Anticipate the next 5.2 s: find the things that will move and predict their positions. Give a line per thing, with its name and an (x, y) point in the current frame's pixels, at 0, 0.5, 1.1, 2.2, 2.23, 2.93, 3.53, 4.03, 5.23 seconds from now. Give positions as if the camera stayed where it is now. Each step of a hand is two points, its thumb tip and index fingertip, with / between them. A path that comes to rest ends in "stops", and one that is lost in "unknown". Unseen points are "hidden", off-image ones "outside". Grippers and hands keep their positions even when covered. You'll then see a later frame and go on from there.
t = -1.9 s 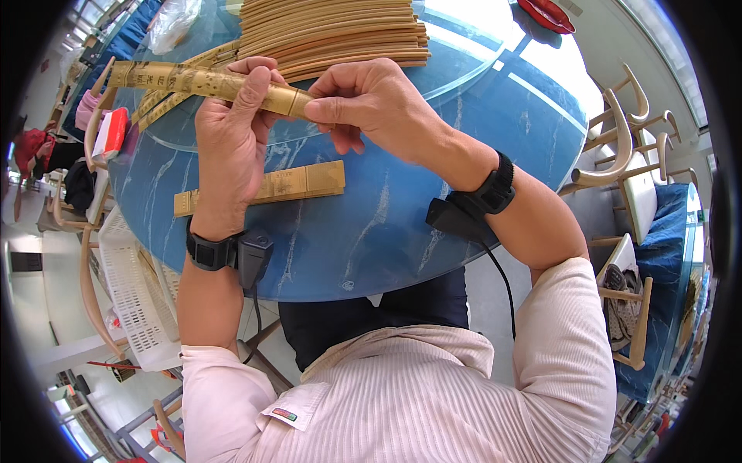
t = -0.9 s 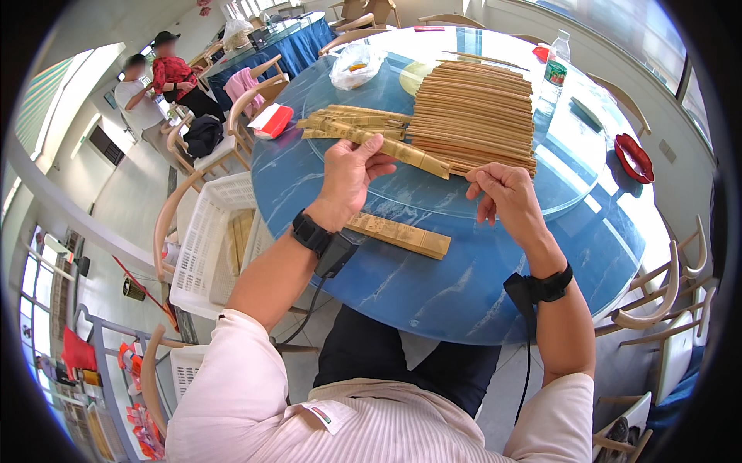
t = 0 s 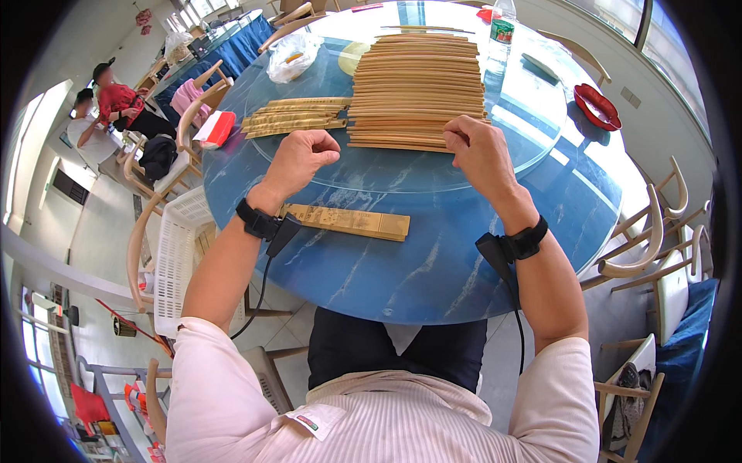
gold paper chopstick sleeve: (345, 221) (345, 221) (345, 221) (345, 221) (345, 221) (345, 221) (345, 221) (344, 219) (380, 135)
wooden chopstick: (400, 147) (411, 148) (419, 170) (442, 129) (443, 130) (443, 130) (434, 139) (437, 127) (463, 137)
wooden chopstick: hidden (407, 160) (407, 160) (407, 160) (407, 160) (406, 156) (408, 148) (438, 132) (477, 134)
left hand: (336, 156)/(336, 149) (352, 159)/(349, 150) (353, 157)/(348, 155) (352, 163)/(349, 154) (352, 162)/(349, 153) (343, 145)/(341, 137) (340, 154)/(333, 147) (362, 212)/(363, 190) (431, 173)/(431, 181)
right hand: (451, 134)/(450, 134) (450, 132)/(452, 133) (425, 170)/(426, 157) (457, 132)/(456, 131) (457, 132)/(455, 131) (452, 130)/(451, 128) (418, 149)/(419, 128) (430, 129)/(436, 127) (444, 144)/(454, 137)

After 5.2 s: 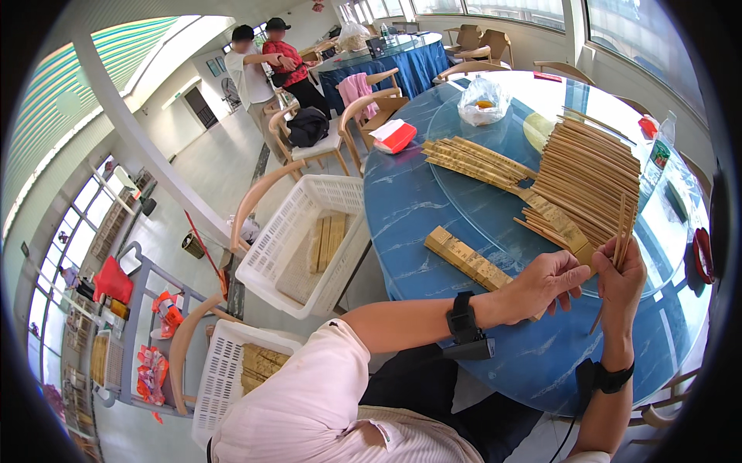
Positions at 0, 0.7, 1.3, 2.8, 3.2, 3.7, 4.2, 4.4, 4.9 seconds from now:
gold paper chopstick sleeve: (559, 222) (545, 191) (542, 185) (521, 196) (519, 192) (523, 183) (535, 175) (542, 182) (507, 186)
wooden chopstick: (617, 255) (604, 262) (602, 264) (592, 257) (583, 265) (579, 269) (575, 284) (581, 277) (553, 308)
wooden chopstick: (625, 255) (620, 266) (612, 266) (601, 271) (598, 268) (582, 268) (576, 286) (583, 278) (560, 309)
left hand: (587, 276)/(581, 281) (561, 212)/(564, 219) (556, 213)/(558, 218) (545, 219)/(550, 204) (550, 224)/(552, 212) (556, 225)/(554, 224) (559, 228)/(557, 230) (570, 251)/(567, 250) (525, 186)/(539, 205)
right hand: (600, 253)/(610, 250) (607, 263)/(607, 261) (601, 259)/(601, 260) (587, 262)/(600, 259) (585, 263)/(590, 261) (571, 267)/(576, 260) (580, 267)/(567, 296) (581, 260)/(570, 285) (548, 288)/(546, 296)

